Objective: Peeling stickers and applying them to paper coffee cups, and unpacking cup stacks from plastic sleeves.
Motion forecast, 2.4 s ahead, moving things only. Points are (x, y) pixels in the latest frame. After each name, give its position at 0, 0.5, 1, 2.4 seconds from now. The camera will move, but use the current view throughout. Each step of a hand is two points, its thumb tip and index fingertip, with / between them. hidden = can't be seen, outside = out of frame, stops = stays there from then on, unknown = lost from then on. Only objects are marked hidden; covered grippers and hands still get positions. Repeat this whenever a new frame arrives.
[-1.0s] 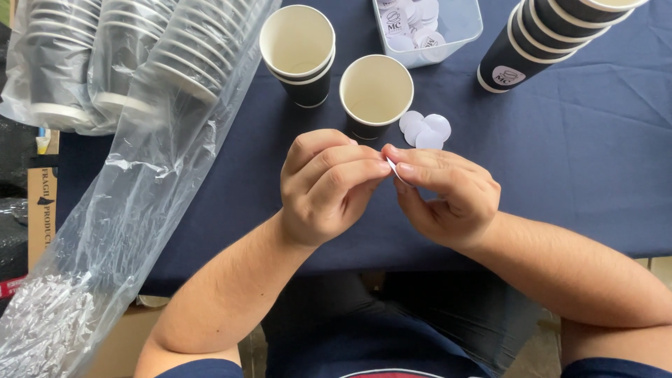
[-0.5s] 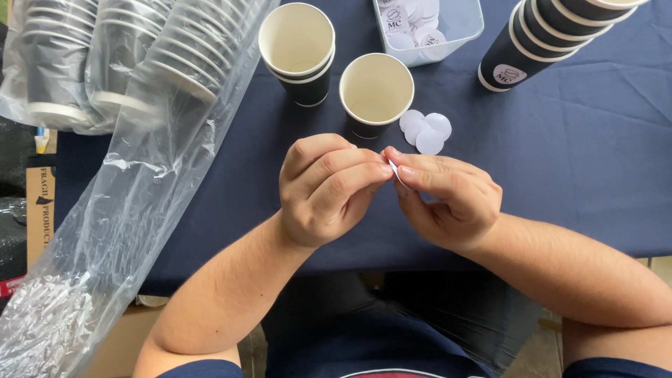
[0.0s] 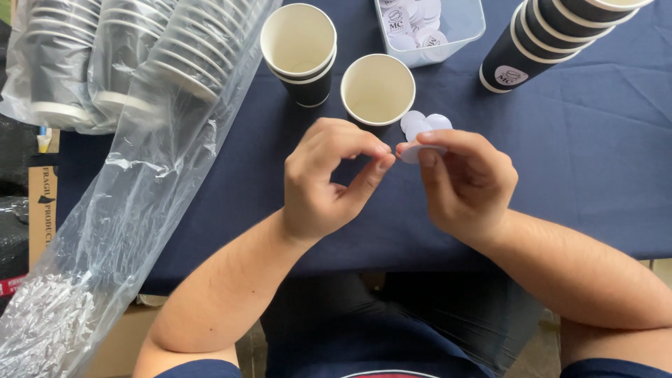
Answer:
left hand: (388, 151)/(387, 151) (391, 159)/(396, 154) (394, 165)/(399, 162) (398, 174)/(400, 175)
right hand: (421, 150)/(416, 138) (416, 144)/(414, 112) (403, 149)/(401, 122) (409, 158)/(402, 128)

